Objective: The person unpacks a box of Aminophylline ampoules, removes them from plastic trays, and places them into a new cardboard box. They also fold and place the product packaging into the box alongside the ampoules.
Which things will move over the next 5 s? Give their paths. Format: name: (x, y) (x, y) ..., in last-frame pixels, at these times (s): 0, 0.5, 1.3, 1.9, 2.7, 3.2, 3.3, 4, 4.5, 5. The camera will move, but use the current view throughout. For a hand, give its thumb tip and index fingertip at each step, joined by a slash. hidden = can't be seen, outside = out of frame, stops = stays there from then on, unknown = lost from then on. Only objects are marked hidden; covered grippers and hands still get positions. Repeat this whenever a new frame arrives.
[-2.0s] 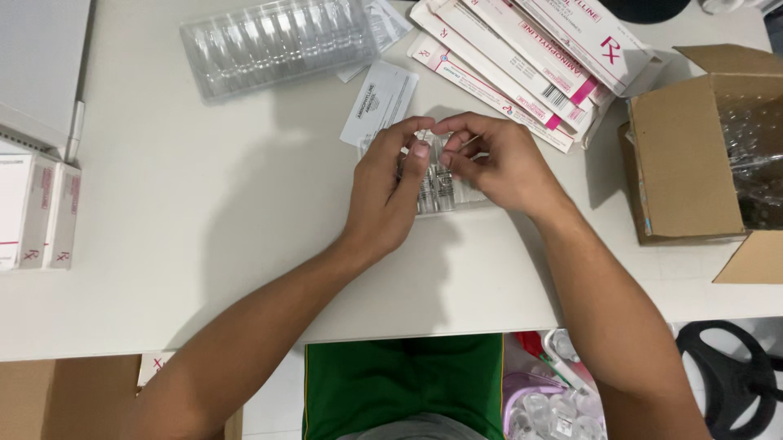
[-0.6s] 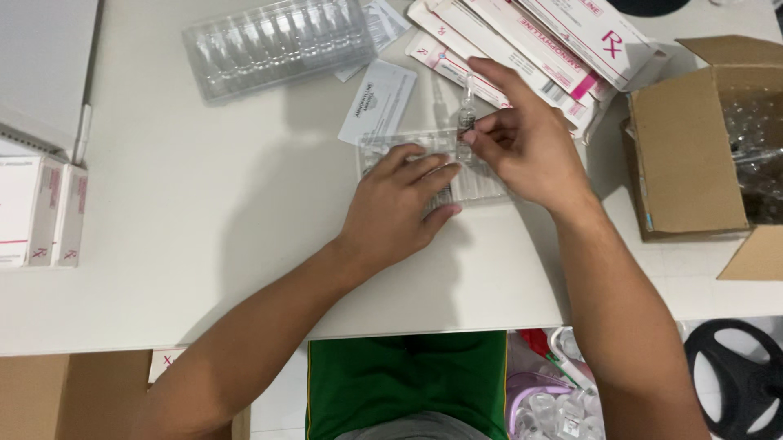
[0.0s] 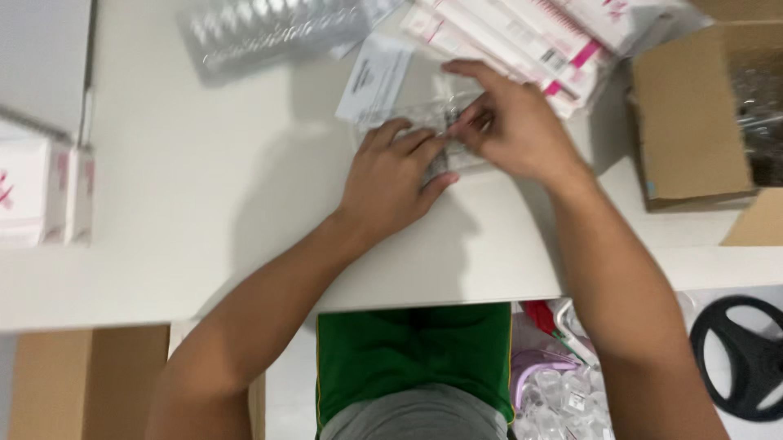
clear plastic tray with ampoules: (426, 138) (431, 150) (430, 151) (428, 149) (430, 148) (430, 142) (429, 147) (450, 160) stops
glass ampoule: (450, 110) (453, 119) (451, 121) (449, 120) (448, 124) (452, 141) (452, 147) (456, 157) (458, 165) (458, 165)
left hand: (452, 184)/(445, 145) (457, 193)/(450, 144) (451, 192)/(445, 143) (452, 191)/(450, 139) (449, 192)/(444, 147) (448, 188)/(439, 154) (447, 190)/(436, 156) (601, 169)/(641, 150) (776, 91)/outside (759, 104)/(770, 88)
right hand: (460, 139)/(449, 76) (456, 152)/(444, 87) (455, 150)/(450, 85) (465, 151)/(451, 85) (458, 156)/(447, 92) (457, 168)/(451, 109) (456, 171)/(451, 113) outside outside outside

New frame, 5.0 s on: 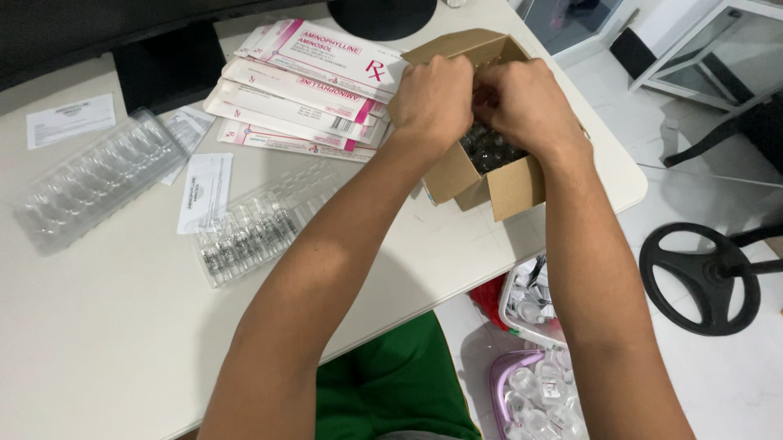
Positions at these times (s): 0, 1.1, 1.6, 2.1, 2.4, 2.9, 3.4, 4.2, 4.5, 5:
glass ampoule: hidden (446, 92) (270, 226) (222, 217) (268, 211) (270, 229) (280, 233) (228, 252) stops
glass ampoule: hidden (432, 90) (263, 216) (214, 222) (194, 227) (205, 232) (207, 233) (200, 227) (224, 230) (285, 223)
glass ampoule: hidden (420, 96) (253, 208) (205, 240) (191, 245) (205, 252) (206, 251) (195, 252) (213, 257) (216, 256)
left hand: (455, 105)/(456, 92) (426, 33)/(425, 20) (278, 213)/(293, 198) (240, 232)/(237, 214) (216, 220)/(222, 219) (232, 229)/(233, 227) (233, 231)/(232, 229) (219, 232)/(203, 218) (238, 242)/(227, 227) (263, 258)/(233, 227)
right hand: (482, 108)/(477, 89) (467, 53)/(467, 30) (274, 173)/(264, 164) (228, 199)/(216, 187) (277, 188)/(269, 172) (269, 215)/(263, 203) (277, 223)/(271, 206) (213, 213)/(195, 192) (228, 215)/(214, 194) (284, 207)/(275, 192)

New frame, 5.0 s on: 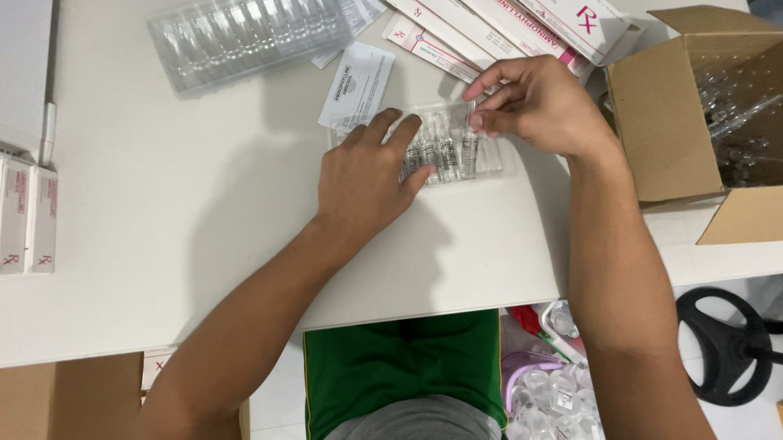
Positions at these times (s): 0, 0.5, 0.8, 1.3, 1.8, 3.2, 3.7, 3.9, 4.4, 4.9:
glass ampoule: (470, 143) (467, 153) (454, 170) stops
glass ampoule: (399, 151) (399, 150) (399, 150) (409, 143) (508, 86) hidden hidden hidden hidden hidden
glass ampoule: hidden hidden hidden hidden hidden hidden (730, 128) (727, 130) outside (519, 108)
left hand: (428, 172)/(412, 124) (430, 182)/(402, 131) (426, 151)/(409, 90) (432, 169)/(409, 77) (463, 209)/(472, 150) (495, 256)/(512, 190) (495, 247)/(500, 179) (489, 244)/(496, 177) (487, 239)/(491, 172) (487, 241)/(484, 175)
right hand: (474, 124)/(471, 102) (477, 136)/(465, 117) (467, 135)/(472, 107) (420, 164)/(421, 108) (499, 114)/(514, 48) (621, 134)/(655, 91) outside (771, 121)/(780, 105) outside (539, 60)/(533, 40)

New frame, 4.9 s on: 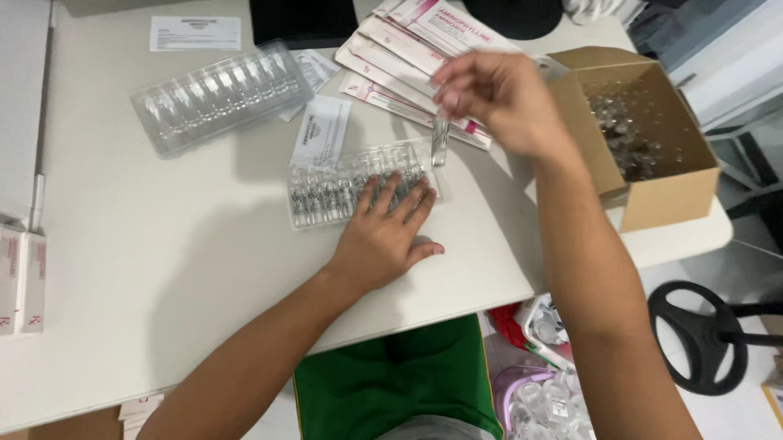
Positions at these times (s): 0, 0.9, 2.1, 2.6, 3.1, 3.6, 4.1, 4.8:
clear plastic tray with ampoules: (363, 183) (363, 183) (362, 199) stops
glass ampoule: (440, 134) (427, 166) (425, 186) (425, 186) (425, 186) (425, 186) hidden hidden
folded white leaflet: (321, 132) (321, 132) (314, 140) (313, 142) (312, 130) (366, 121) (370, 133) (380, 192)
left hand: (441, 252)/(428, 194) (440, 247)/(436, 201) (316, 160)/(286, 142) (311, 162)/(297, 147) (310, 157)/(293, 141) (352, 147)/(342, 134) (335, 134)/(308, 106) (386, 203)/(365, 159)
right hand: (450, 96)/(442, 82) (423, 159)/(413, 126) (405, 189)/(391, 156) (401, 193)/(384, 161) (403, 188)/(388, 157) (400, 146)/(405, 102) (413, 144)/(415, 124) (454, 114)/(453, 87)

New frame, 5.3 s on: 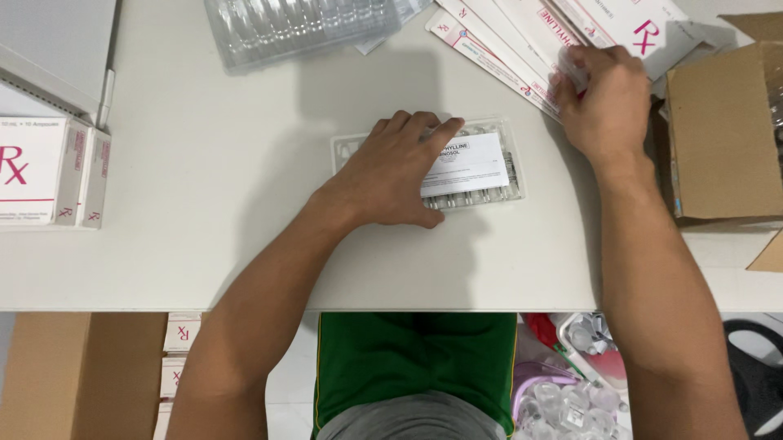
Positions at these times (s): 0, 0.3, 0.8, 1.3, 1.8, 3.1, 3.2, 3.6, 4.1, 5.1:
clear plastic tray with ampoules: (427, 166) (426, 168) (424, 183) stops
white and pink Aminophylline carton: (612, 17) (612, 21) (601, 23) (361, 88) (379, 96) (376, 112) (368, 114) (371, 99) (385, 82) (420, 67)
left hand: (429, 222)/(451, 122) (425, 224)/(455, 123) (441, 231)/(461, 107) (401, 126)/(398, 70) (387, 150)/(399, 81) (423, 182)/(423, 99) (394, 151)/(413, 89) (349, 106)/(391, 81) (248, 16)/(272, 18) (335, 47)/(349, 38)
right hand: (564, 80)/(575, 54) (585, 69)/(618, 30) (598, 59)/(586, 41) (451, 155)/(451, 129) (470, 193)/(520, 53) (468, 219)/(491, 77) (480, 197)/(491, 80) (498, 132)/(479, 103) (521, 97)/(509, 72) (551, 80)/(554, 60)

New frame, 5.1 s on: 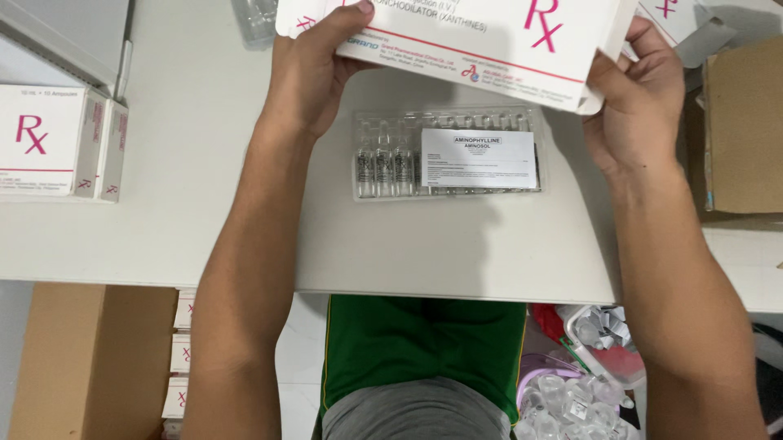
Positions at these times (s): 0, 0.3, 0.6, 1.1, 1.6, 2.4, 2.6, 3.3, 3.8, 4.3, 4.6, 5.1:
white and pink Aminophylline carton: (453, 27) (442, 35) (450, 31) outside outside outside (518, 2) (477, 104) (488, 135) (486, 160) (491, 169) (476, 186)
folded white leaflet: hidden hidden (611, 58) (503, 37) (507, 9) outside outside stops
left hand: (360, 12)/(373, 3) (361, 12)/outside (367, 18)/(360, 5) outside (381, 21)/outside outside (398, 17)/outside (465, 75)/outside (489, 97)/outside (449, 57)/(458, 7) (468, 71)/(471, 14) (471, 80)/(465, 17)
right hand: (589, 49)/(594, 27) (578, 64)/(596, 24) (579, 48)/(605, 17) (557, 24)/(556, 17) (604, 14)/outside (617, 49)/(643, 0) (618, 52)/(605, 17) (640, 59)/(573, 25) (552, 95)/(573, 4) (565, 74)/(557, 39) (613, 43)/(600, 10) (582, 66)/(569, 61)

